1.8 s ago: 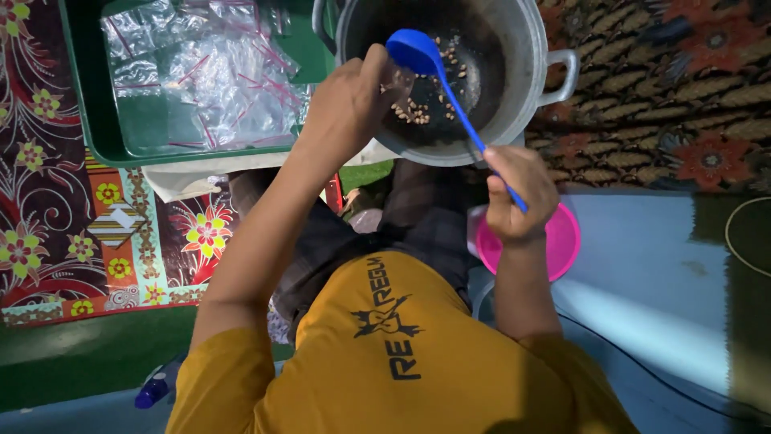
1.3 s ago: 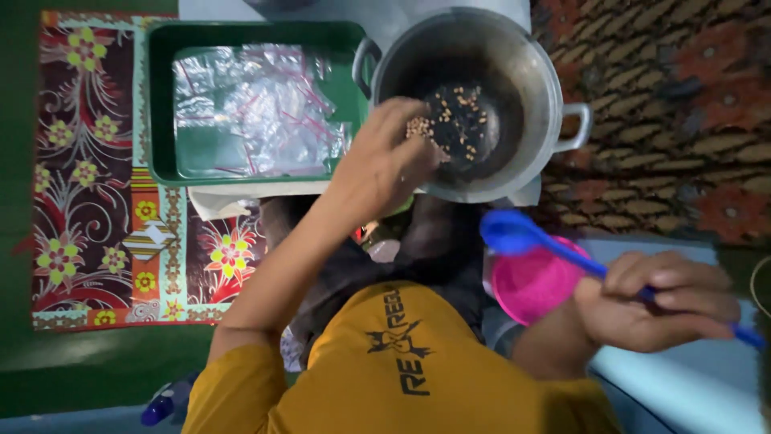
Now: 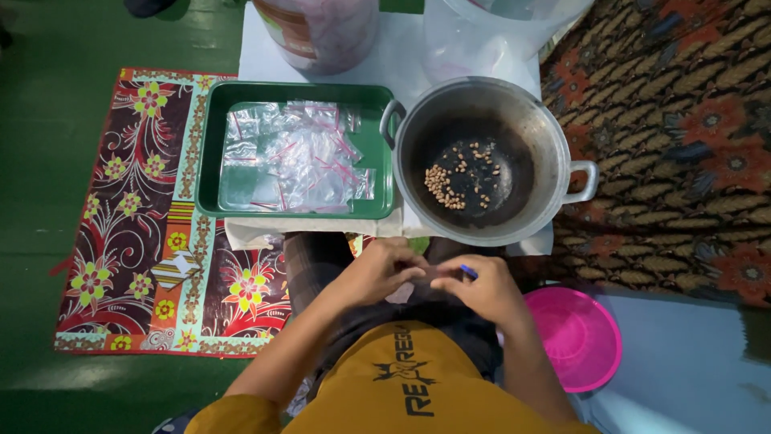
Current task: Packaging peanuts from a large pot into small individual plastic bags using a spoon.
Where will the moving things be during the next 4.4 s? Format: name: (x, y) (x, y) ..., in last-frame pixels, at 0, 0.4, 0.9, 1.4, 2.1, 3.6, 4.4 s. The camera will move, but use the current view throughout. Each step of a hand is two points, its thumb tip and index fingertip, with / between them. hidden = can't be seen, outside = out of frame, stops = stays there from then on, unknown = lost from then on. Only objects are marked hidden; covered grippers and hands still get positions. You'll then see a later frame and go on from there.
blue plastic spoon: (469, 272) (469, 265) (509, 327) (501, 318) (490, 305) (436, 297) (445, 318)
small clear zip bag: (431, 272) (338, 100) hidden hidden hidden hidden hidden
small clear zip bag: hidden hidden hidden hidden hidden (369, 271) (407, 278)
left hand: (423, 276)/(422, 272) (346, 91)/(346, 82) (445, 358)/(521, 293) unknown
right hand: (438, 284)/(440, 272) (450, 276)/(457, 280) (457, 276)/(473, 269) (452, 301)/(465, 298) (461, 268)/(470, 278) (407, 311)/(412, 280) (428, 282)/(432, 279)

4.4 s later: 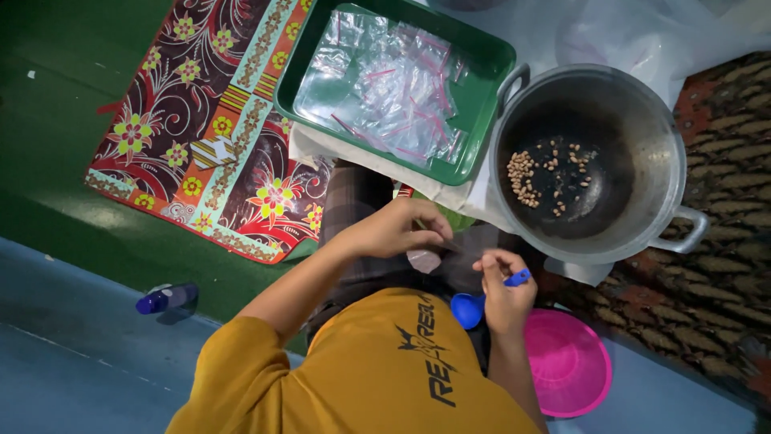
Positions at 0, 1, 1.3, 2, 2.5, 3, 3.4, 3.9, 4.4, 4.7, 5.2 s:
blue plastic spoon: (488, 299) (483, 281) (478, 279) (481, 276) (585, 322) (590, 201) (579, 206) (577, 218) (613, 222) (632, 225) (635, 223)
small clear zip bag: (467, 247) (454, 265) (451, 253) (455, 268) (446, 266) (449, 253) (481, 211) (547, 183) (549, 165) (554, 175) (546, 174)
left hand: (441, 245)/(442, 240) (450, 269)/(451, 263) (447, 275)/(445, 269) (438, 296)/(443, 281) (437, 270)/(440, 262) (438, 258)/(446, 250) (468, 218)/(479, 209) (536, 188)/(546, 178) (538, 171)/(550, 163) (544, 181)/(547, 175) (535, 181)/(545, 162)
right hand: (483, 259)/(488, 257) (446, 270)/(462, 269) (451, 269)/(457, 272) (465, 281)/(473, 288) (711, 354)/(625, 315) (596, 239)/(604, 223) (584, 241)/(589, 228) (585, 249)/(589, 236) (641, 263)/(634, 247) (654, 271)/(648, 253) (661, 275)/(657, 259)

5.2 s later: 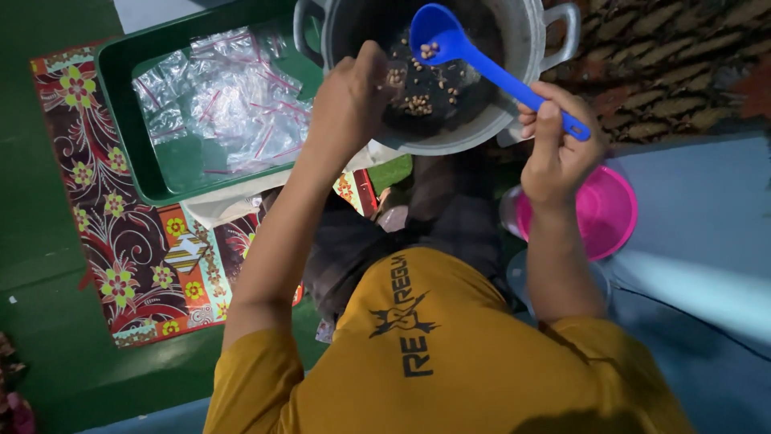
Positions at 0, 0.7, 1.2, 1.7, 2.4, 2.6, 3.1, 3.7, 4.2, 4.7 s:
blue plastic spoon: (492, 70) (463, 83) (586, 187) (457, 186) (464, 194) (538, 197) (455, 157) (457, 171) (515, 223) (426, 212)
small clear zip bag: (393, 80) (398, 80) (403, 98) (398, 187) (358, 190) (325, 148) hidden hidden hidden hidden
small clear zip bag: hidden hidden hidden hidden hidden hidden hidden (243, 104) (225, 107) (385, 188)
left hand: (391, 92)/(378, 71) (398, 91)/(380, 69) (406, 98)/(401, 88) (397, 200)/(395, 186) (361, 198)/(360, 195) (318, 155)/(323, 150) outside (247, 95)/(240, 91) (222, 97)/(215, 95) (375, 220)/(368, 212)
right hand: (547, 106)/(538, 89) (501, 130)/(502, 109) (701, 183)/(658, 172) (410, 192)/(409, 188) (411, 207)/(419, 201) (437, 187)/(460, 195) (433, 167)/(451, 187) (438, 175)/(453, 196) (428, 196)/(450, 206) (382, 218)/(383, 201)

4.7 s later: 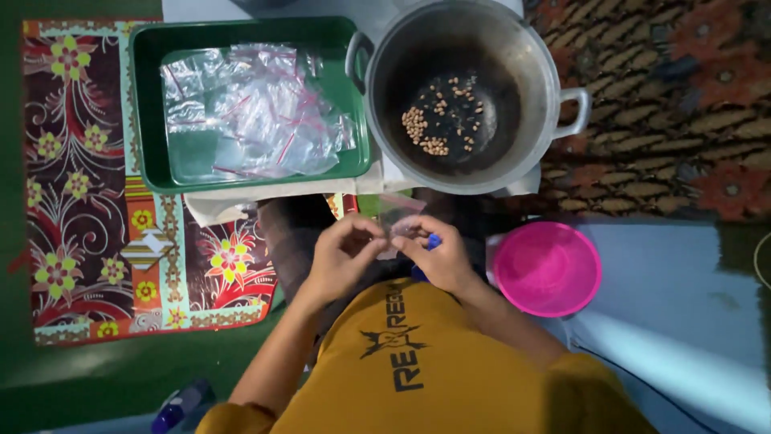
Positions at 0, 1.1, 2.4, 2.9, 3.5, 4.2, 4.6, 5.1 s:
blue plastic spoon: (431, 245) (438, 244) (425, 256) (447, 264) (495, 243) (456, 133) (453, 140) (464, 148)
small clear zip bag: (398, 217) (390, 255) (390, 253) (390, 254) (383, 212) (391, 126) (397, 111) (395, 108)
left hand: (383, 244)/(379, 236) (395, 269)/(392, 246) (393, 269)/(387, 263) (383, 261)/(381, 258) (369, 228)/(377, 218) (373, 142)/(374, 132) (388, 130)/(389, 118) (390, 125)/(393, 115)
right hand: (390, 244)/(393, 229) (415, 251)/(409, 246) (398, 260)/(398, 255) (399, 254)/(402, 256) (532, 221)/(488, 212) (466, 165)/(469, 146) (467, 169)/(466, 155) (484, 170)/(479, 160)

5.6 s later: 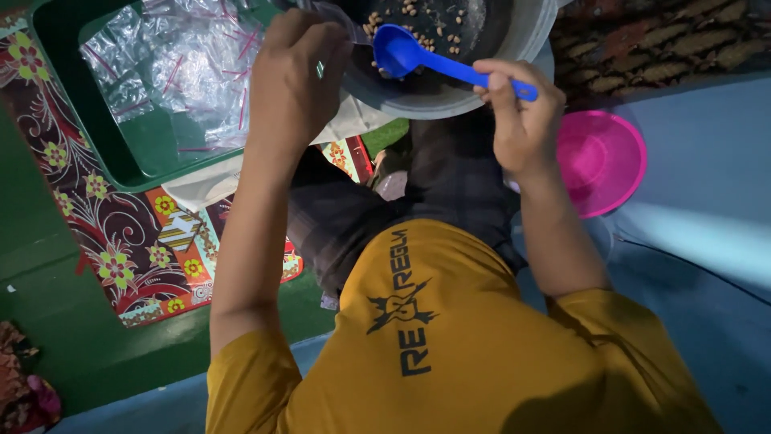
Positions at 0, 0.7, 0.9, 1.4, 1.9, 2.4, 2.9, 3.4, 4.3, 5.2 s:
blue plastic spoon: (446, 66) (485, 44) (474, 37) (483, 50) (474, 66) (498, 39) (473, 35) (508, 53) (401, 183) outside
small clear zip bag: (341, 24) (347, 22) (357, 25) (354, 27) (355, 31) (355, 31) (374, 36) (370, 33) (367, 195) (361, 202)
left hand: (346, 48)/(344, 34) (349, 41)/(352, 31) (353, 34)/(343, 23) (355, 37)/(353, 25) (358, 47)/(355, 32) (359, 50)/(361, 36) (368, 48)/(354, 24) (361, 53)/(359, 14) (360, 196)/(362, 194) (367, 216)/(368, 198)
right hand: (493, 77)/(477, 66) (550, 68)/(533, 49) (522, 95)/(514, 63) (490, 91)/(492, 69) (503, 95)/(497, 80) (552, 64)/(539, 49) (534, 92)/(527, 67) (597, 160)/(579, 124) (380, 190)/(377, 187) unknown

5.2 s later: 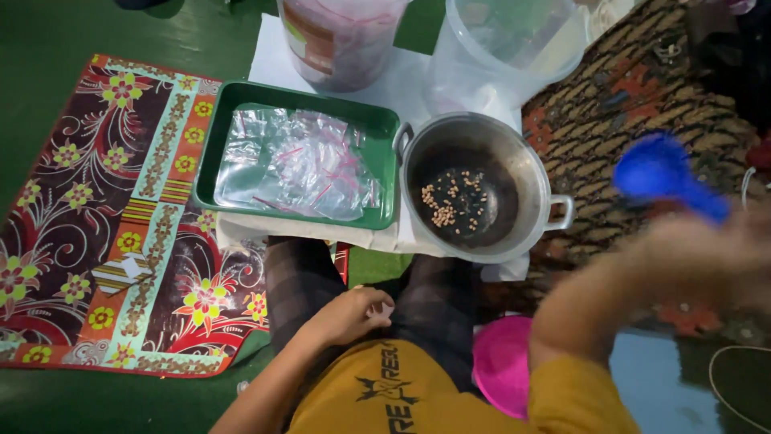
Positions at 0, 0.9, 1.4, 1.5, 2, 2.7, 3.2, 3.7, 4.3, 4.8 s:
blue plastic spoon: (693, 193) (511, 357) (480, 322) (463, 309) (450, 302) (449, 295) (445, 305) (495, 335) (516, 218) (504, 241)
small clear zip bag: hidden (330, 201) (307, 200) (304, 205) (408, 306) (426, 281) (413, 289) (425, 299) (403, 264) (419, 228)
left hand: (385, 324)/(389, 311) (341, 207)/(328, 191) (314, 194)/(311, 193) (319, 205)/(312, 203) (410, 321)/(409, 312) (412, 295)/(413, 290) (412, 304)/(412, 301) (414, 314)/(413, 313) (402, 279)/(402, 269) (417, 241)/(415, 234)
right hand: (763, 223)/(758, 210) (431, 344)/(426, 333) (411, 320)/(407, 310) (406, 306)/(403, 289) (419, 314)/(422, 271) (423, 299)/(429, 292) (425, 306)/(431, 310) (502, 276)/(475, 290) (525, 243)/(528, 231) (539, 257)/(528, 250)

